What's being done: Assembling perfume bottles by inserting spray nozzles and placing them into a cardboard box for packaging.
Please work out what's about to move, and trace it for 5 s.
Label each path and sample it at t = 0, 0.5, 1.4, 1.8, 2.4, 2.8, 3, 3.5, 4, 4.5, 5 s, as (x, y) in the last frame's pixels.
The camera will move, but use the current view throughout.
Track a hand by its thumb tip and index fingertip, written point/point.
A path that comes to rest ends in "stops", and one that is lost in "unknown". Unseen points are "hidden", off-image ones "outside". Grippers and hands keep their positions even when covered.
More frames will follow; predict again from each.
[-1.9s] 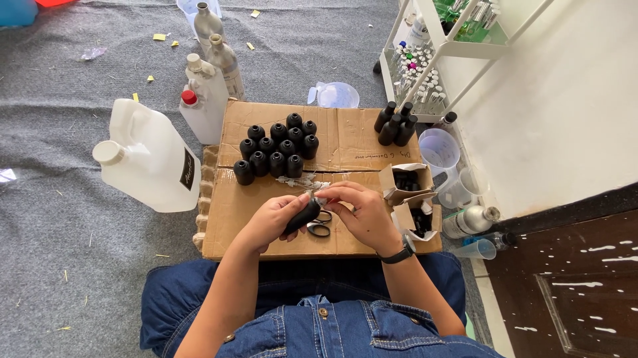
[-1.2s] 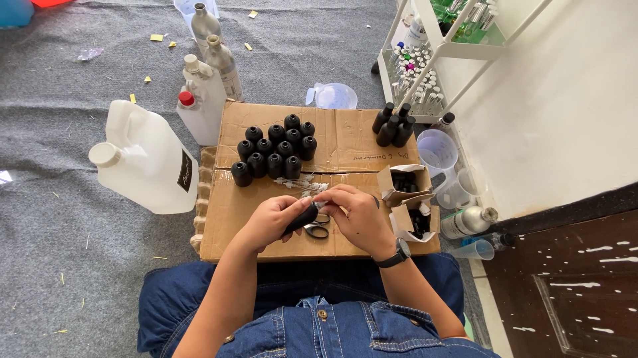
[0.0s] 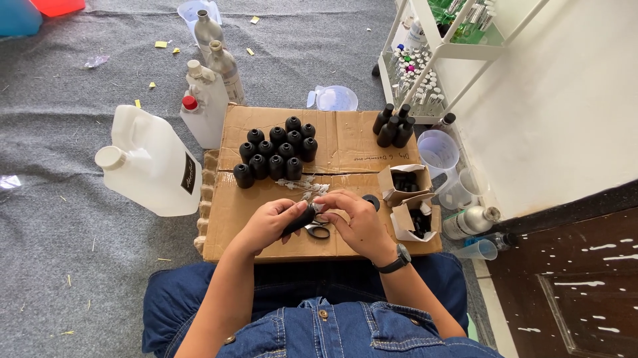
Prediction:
matte black perfume bottle: (299, 220) (298, 228) (300, 228) (299, 228) (298, 226) (306, 221) (307, 215) (308, 210) (308, 195) (305, 191) (311, 188)
white spray nozzle: (317, 207) (315, 216) (317, 215) (318, 214) (314, 213) (322, 210) (320, 201) (328, 196) (330, 183) (329, 177) (331, 173)
left hand: (302, 203)/(304, 218) (303, 212)/(301, 228) (304, 213)/(302, 229) (303, 206)/(303, 226) (303, 206)/(300, 226) (312, 210)/(307, 225) (311, 217)/(310, 213) (308, 195)/(309, 202) (311, 186)/(309, 188) (303, 170)/(305, 182) (310, 171)/(308, 180)
right hand: (321, 213)/(315, 201) (316, 217)/(315, 213) (316, 216)/(315, 217) (322, 216)/(317, 211) (315, 213)/(311, 213) (320, 207)/(317, 210) (323, 202)/(316, 198) (326, 201)/(324, 191) (330, 185)/(328, 178) (329, 176)/(329, 170) (332, 171)/(331, 169)

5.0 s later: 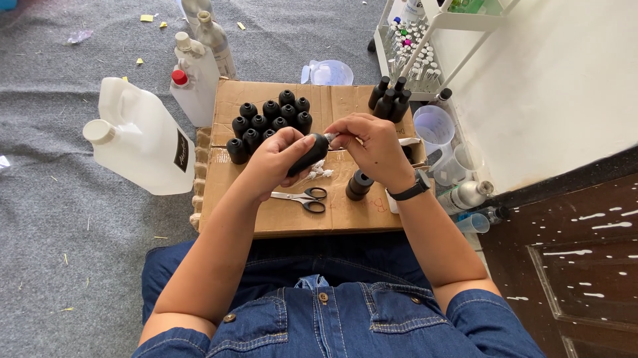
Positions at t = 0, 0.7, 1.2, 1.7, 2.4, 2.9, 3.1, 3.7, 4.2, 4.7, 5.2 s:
matte black perfume bottle: (309, 154) (309, 150) (298, 165) (287, 169) (282, 169) (280, 168) (287, 165) (304, 168) (306, 172) (308, 178) (306, 191)
white spray nozzle: (330, 137) (331, 138) (316, 142) (299, 146) (294, 145) (293, 144) (299, 141) (320, 143) (322, 147) (328, 155) (326, 172)
small black collar cap: hidden hidden hidden hidden hidden (410, 173) (414, 149) (376, 143) (359, 145) (340, 151) (333, 170)
left hand: (308, 136)/(307, 147) (323, 152)/(310, 139) (298, 158)/(300, 149) (281, 161)/(287, 156) (277, 159)/(282, 156) (276, 158)/(280, 157) (281, 157)/(286, 153) (299, 160)/(305, 152) (300, 162)/(306, 155) (303, 168)/(311, 164) (304, 174)/(310, 179)
right hand: (332, 134)/(330, 133) (334, 131)/(331, 138) (394, 153)/(393, 147) (408, 186)/(404, 191) (413, 184)/(406, 186) (411, 177)/(414, 168) (413, 154)/(418, 138) (383, 151)/(377, 129) (369, 147)/(366, 142) (343, 157)/(351, 151) (337, 175)/(337, 158)

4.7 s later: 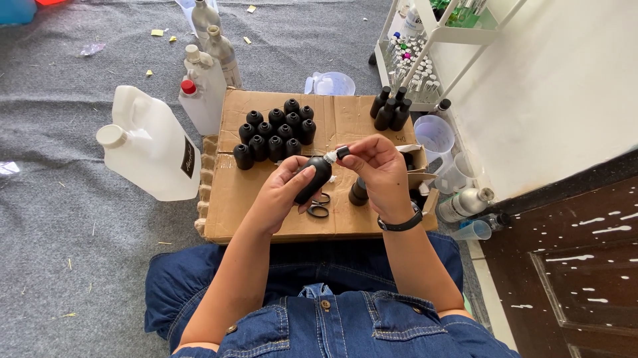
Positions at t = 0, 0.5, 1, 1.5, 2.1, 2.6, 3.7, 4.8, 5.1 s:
matte black perfume bottle: (312, 178) (310, 190) (311, 192) (312, 187) (322, 175) (326, 179) (316, 194) (328, 177) (325, 188)
white spray nozzle: (331, 156) (329, 172) (330, 176) hidden hidden hidden hidden hidden hidden
small black collar cap: (343, 152) (336, 170) (337, 174) (336, 174) (334, 148) (337, 152) (340, 174) (333, 150) (304, 171)
left hand: (307, 168)/(315, 164) (308, 173)/(314, 179) (310, 176)/(312, 183) (319, 181)/(313, 183) (316, 163)/(320, 164) (321, 171)/(322, 171) (312, 180)/(319, 189) (332, 180)/(326, 156) (317, 172)/(310, 159)
right hand: (346, 157)/(354, 152) (340, 175)/(340, 158) (340, 177)/(337, 166) (339, 177)/(336, 164) (302, 217)/(336, 138) (314, 198)/(337, 144) (339, 179)/(337, 164) (333, 183)/(324, 170) (315, 207)/(326, 177)

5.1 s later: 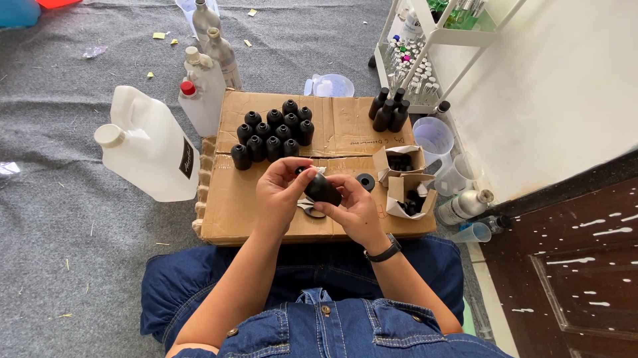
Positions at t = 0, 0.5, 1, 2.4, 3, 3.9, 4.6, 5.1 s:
matte black perfume bottle: (322, 190) (324, 193) (335, 196) (336, 199) (326, 199) (323, 183) (288, 182) (285, 182)
small black collar cap: (301, 172) (303, 171) (310, 178) (312, 180) (311, 176) (316, 156) (292, 153) (301, 156)
left hand: (314, 173)/(308, 160) (309, 174)/(301, 155) (315, 182)/(312, 167) (320, 187)/(315, 168) (316, 178)/(312, 166) (326, 187)/(328, 175) (284, 173)/(300, 176) (284, 177)/(293, 176)
right hand: (312, 208)/(323, 179) (332, 191)/(323, 180) (320, 210)/(336, 185) (332, 201)/(330, 187) (329, 198)/(323, 183) (340, 195)/(332, 166) (352, 198)/(350, 172) (355, 191)/(358, 165)

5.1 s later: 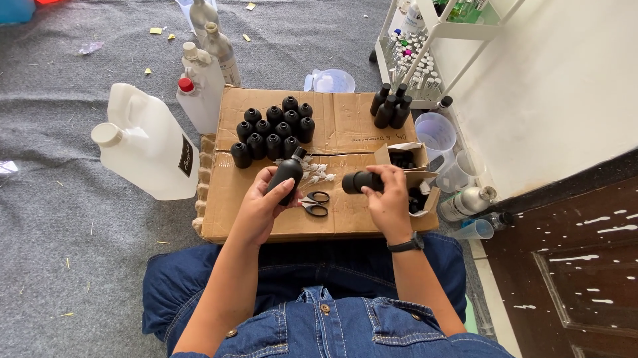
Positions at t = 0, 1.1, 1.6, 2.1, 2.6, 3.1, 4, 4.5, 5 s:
matte black perfume bottle: (284, 180) (295, 186) (324, 196) (322, 196) (324, 195) (327, 197) (326, 192) (324, 186) (330, 183)
black cylindrical crimping tool: (363, 182) (356, 165) (374, 151) (374, 154) (383, 158) (379, 156) (378, 155) (373, 139) (377, 131)
left hand: (283, 175)/(293, 174) (298, 186)/(303, 176) (326, 194)/(333, 187) (327, 193)/(326, 191) (332, 195)/(331, 190) (334, 196)/(332, 190) (329, 188)/(330, 176) (329, 187)/(328, 173) (327, 177)/(332, 164)
right hand: (356, 189)/(359, 162) (374, 169)/(393, 118) (395, 130)/(388, 111) (385, 128)/(388, 117) (400, 137)/(398, 126) (398, 132)/(389, 126) (397, 131)/(389, 127) (380, 113)/(387, 102) (408, 102)/(380, 92)

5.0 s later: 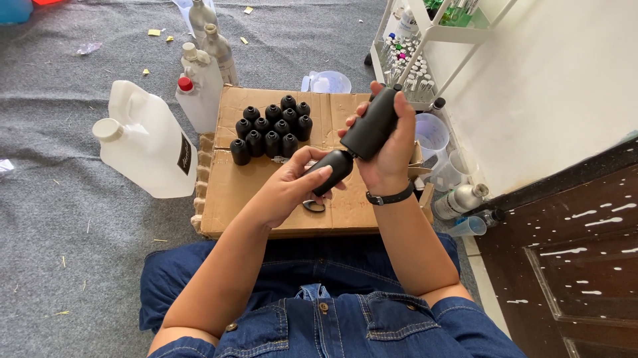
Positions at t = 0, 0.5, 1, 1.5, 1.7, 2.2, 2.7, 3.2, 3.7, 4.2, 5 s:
matte black perfume bottle: (329, 172) (332, 184) (329, 175) (327, 182) (325, 182) (327, 184) (324, 182) (323, 190) (320, 183) (328, 181) (322, 185)
black cylindrical crimping tool: (374, 122) (365, 123) (366, 119) (353, 122) (349, 125) (362, 133) (354, 132) (361, 143) (353, 132) (358, 129) (346, 134)
left hand: (326, 166)/(330, 154) (330, 165)/(340, 180) (318, 147)/(339, 164) (328, 168)/(334, 179) (323, 162)/(332, 175) (325, 165)/(331, 176) (322, 162)/(330, 176) (330, 176)/(332, 184) (324, 169)/(327, 170) (324, 175)/(329, 165) (325, 172)/(330, 180)
right hand: (404, 93)/(378, 85) (374, 89)/(363, 90) (382, 89)/(374, 89) (347, 99)/(352, 85) (349, 93)/(343, 106) (363, 106)/(372, 99) (362, 104)/(356, 109) (360, 116)/(374, 111) (356, 102)/(354, 113) (359, 102)/(366, 100) (350, 107)/(348, 113)

